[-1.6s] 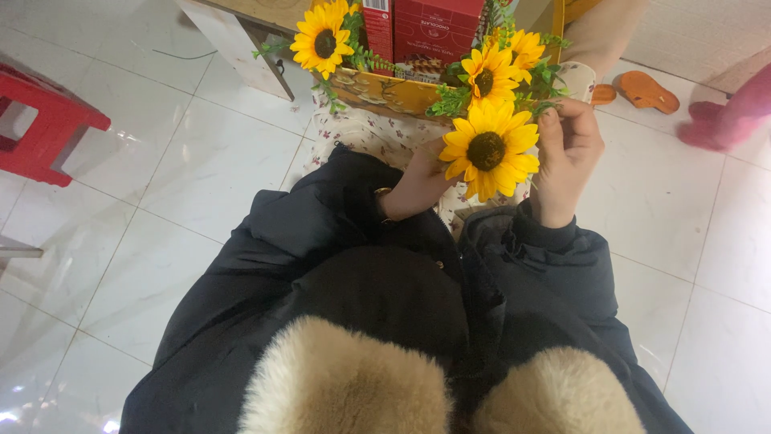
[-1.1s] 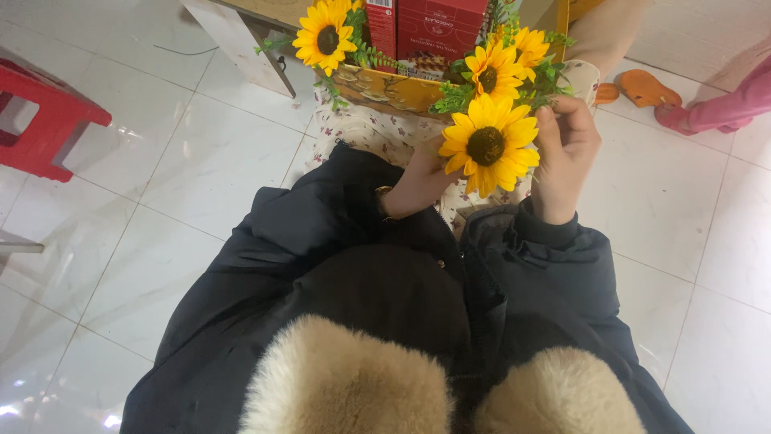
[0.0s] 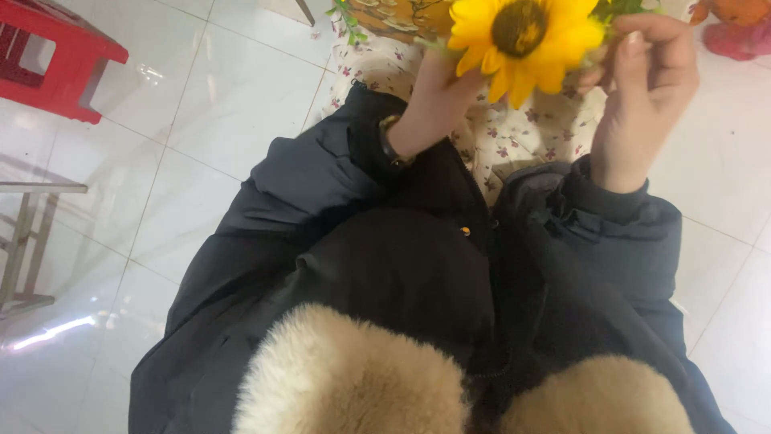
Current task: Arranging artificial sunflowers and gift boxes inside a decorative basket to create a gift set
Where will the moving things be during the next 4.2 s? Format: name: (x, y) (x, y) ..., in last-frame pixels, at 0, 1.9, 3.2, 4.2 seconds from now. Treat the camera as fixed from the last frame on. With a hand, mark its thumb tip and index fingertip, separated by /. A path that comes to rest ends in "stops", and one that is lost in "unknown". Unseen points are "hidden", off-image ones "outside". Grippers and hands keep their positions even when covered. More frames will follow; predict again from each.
artificial sunflower with green sprig: (520, 30) (488, 114) (511, 123) (516, 122)
left hand: (493, 70)/(507, 49) (467, 128)/(464, 119) (493, 141)/(505, 111) (482, 139)/(498, 113)
right hand: (632, 35)/(625, 25) (567, 180)/(558, 83) (554, 97)/(560, 112) (579, 93)/(587, 84)

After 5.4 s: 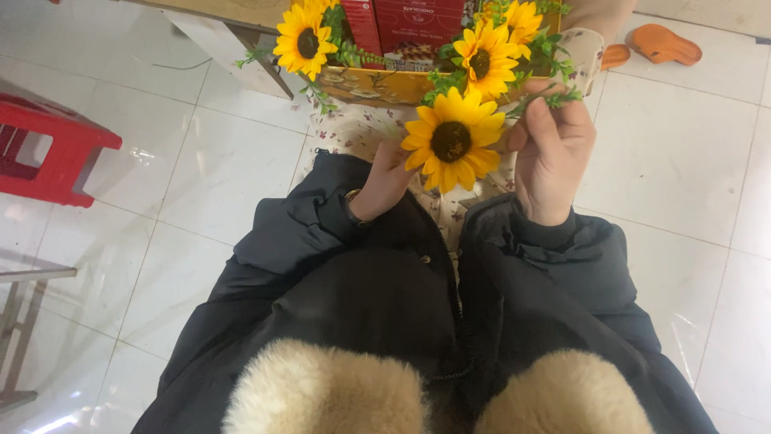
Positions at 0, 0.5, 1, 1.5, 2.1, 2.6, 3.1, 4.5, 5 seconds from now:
artificial sunflower with green sprig: (452, 141) (458, 152) (454, 155) (453, 151) (458, 147) (458, 140) (446, 126) (489, 124) (469, 132)
left hand: (424, 157)/(427, 160) (432, 167)/(442, 135) (429, 165)/(437, 149) (431, 160)/(439, 148) (433, 160)/(437, 132) (431, 150)/(442, 153) (424, 130)/(439, 141) (396, 111)/(393, 105) (437, 155)/(442, 125)
right hand: (538, 103)/(535, 87) (544, 114)/(545, 102) (544, 103)/(547, 83) (567, 95)/(560, 94) (597, 95)/(586, 84) (557, 96)/(591, 82) (570, 100)/(579, 85) (498, 121)/(507, 97) (465, 128)/(488, 111)

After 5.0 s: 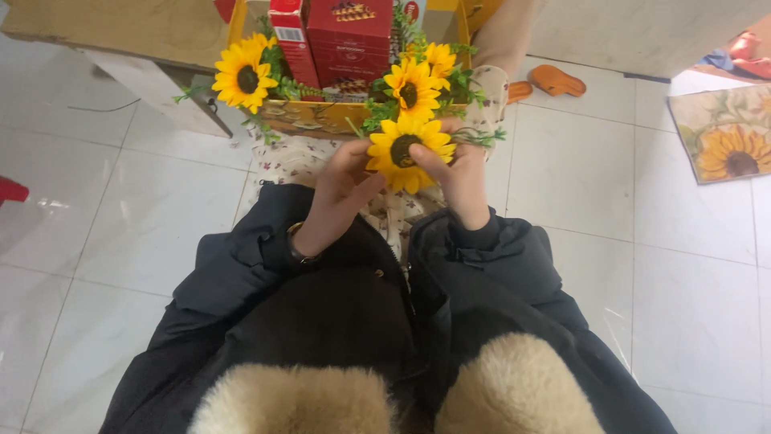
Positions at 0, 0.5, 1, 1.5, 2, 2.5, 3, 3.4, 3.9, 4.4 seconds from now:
artificial sunflower with green sprig: (407, 152) (391, 161) (391, 160) (395, 160) (389, 156) (388, 155) (373, 147) (367, 145) (366, 143) (336, 128)
left hand: (380, 174)/(383, 147) (382, 172)/(379, 151) (369, 164)/(373, 153) (372, 166)/(372, 161) (367, 158)/(365, 161) (367, 157)/(365, 157) (353, 148)/(349, 148) (349, 144)/(344, 143) (343, 144)/(340, 144) (313, 129)/(306, 126)
right hand: (403, 149)/(422, 134) (391, 160)/(404, 143) (414, 157)/(419, 145) (418, 149)/(420, 140) (433, 134)/(430, 134) (477, 119)/(469, 114) (479, 118)/(471, 115) (480, 121)/(469, 118) (472, 123)/(467, 122) (473, 118)/(469, 115)

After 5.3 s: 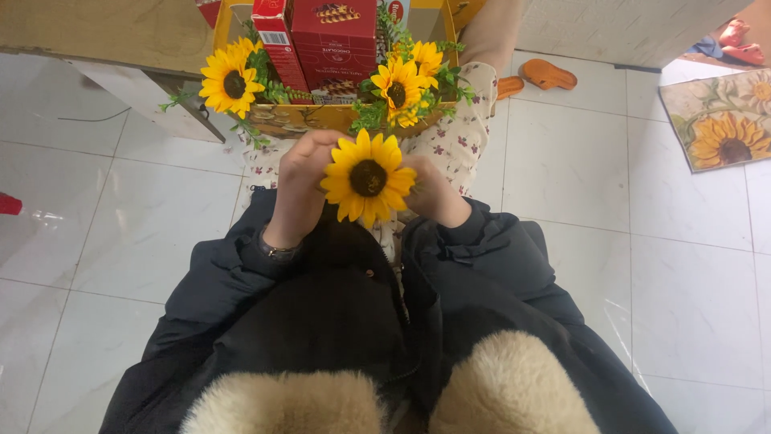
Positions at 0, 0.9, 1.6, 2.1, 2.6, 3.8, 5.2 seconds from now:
artificial sunflower with green sprig: (367, 178) (366, 176) (367, 171) (568, 47) (451, 39) (429, 50) (429, 50)
red and white floral Maison box: (208, 11) (208, 11) (208, 11) (208, 11) (208, 11) (208, 11) (349, 39)
left hand: (333, 148)/(344, 138) (349, 158)/(342, 150) (350, 156)/(341, 149) (338, 151)/(342, 144) (347, 161)/(353, 158) unknown
right hand: (377, 189)/(385, 181) (375, 188)/(378, 174) (387, 171)/(384, 159) (564, 69)/(566, 49) (466, 43)/(477, 47) (460, 117)/(467, 132) (379, 60)/outside

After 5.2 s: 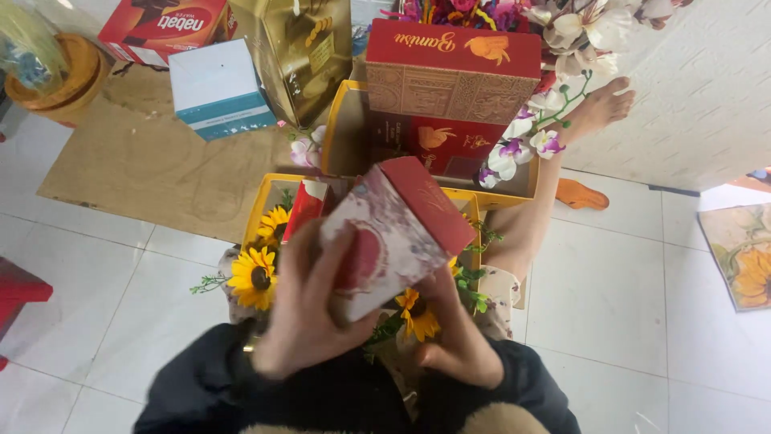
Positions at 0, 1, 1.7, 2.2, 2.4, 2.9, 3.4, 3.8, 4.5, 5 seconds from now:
red and white floral Maison box: (388, 235) (459, 280) (448, 305) (450, 327) (445, 330) (442, 328) (438, 337) (430, 328) (526, 248) (485, 236)
left hand: (379, 308)/(344, 225) (442, 320)/(430, 254) (431, 357)/(434, 313) (423, 344)/(420, 347) (429, 348)/(423, 352) (428, 346)/(425, 351) (414, 351)/(412, 364) (396, 353)/(400, 350) (439, 300)/(428, 238) (436, 306)/(406, 233)
right hand: (421, 352)/(419, 254) (497, 382)/(478, 300) (473, 350)/(478, 310) (455, 341)/(452, 350) (433, 329)/(437, 349) (443, 347)/(439, 352) (437, 343)/(434, 352) (434, 342)/(435, 339) (612, 305)/(619, 271) (534, 267)/(532, 242)

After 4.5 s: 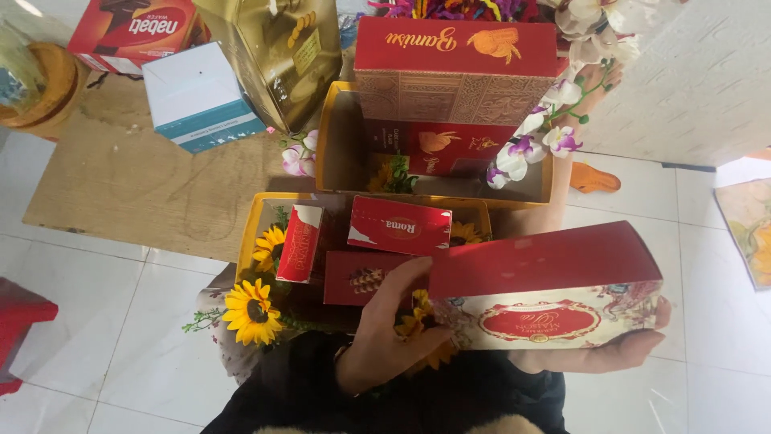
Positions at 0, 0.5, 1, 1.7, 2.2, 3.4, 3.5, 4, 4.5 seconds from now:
red and white floral Maison box: (545, 289) (492, 268) (446, 267) (432, 267) (424, 279) (364, 283) (374, 283) (399, 269) (366, 304)
left hand: (445, 335)/(428, 266) (442, 345)/(402, 264) (391, 330)/(361, 260) (390, 331)/(325, 268) (312, 349)/(293, 312) (342, 329)/(343, 298) (393, 345)/(358, 311) (386, 341)/(383, 308) (363, 353)/(283, 284)
right hand: (647, 339)/(654, 297) (552, 293)/(548, 262) (533, 304)/(528, 270) (525, 293)/(533, 240) (494, 286)/(514, 233) (434, 352)/(441, 275) (443, 350)/(453, 272) (441, 338)/(441, 260) (428, 352)/(436, 281)

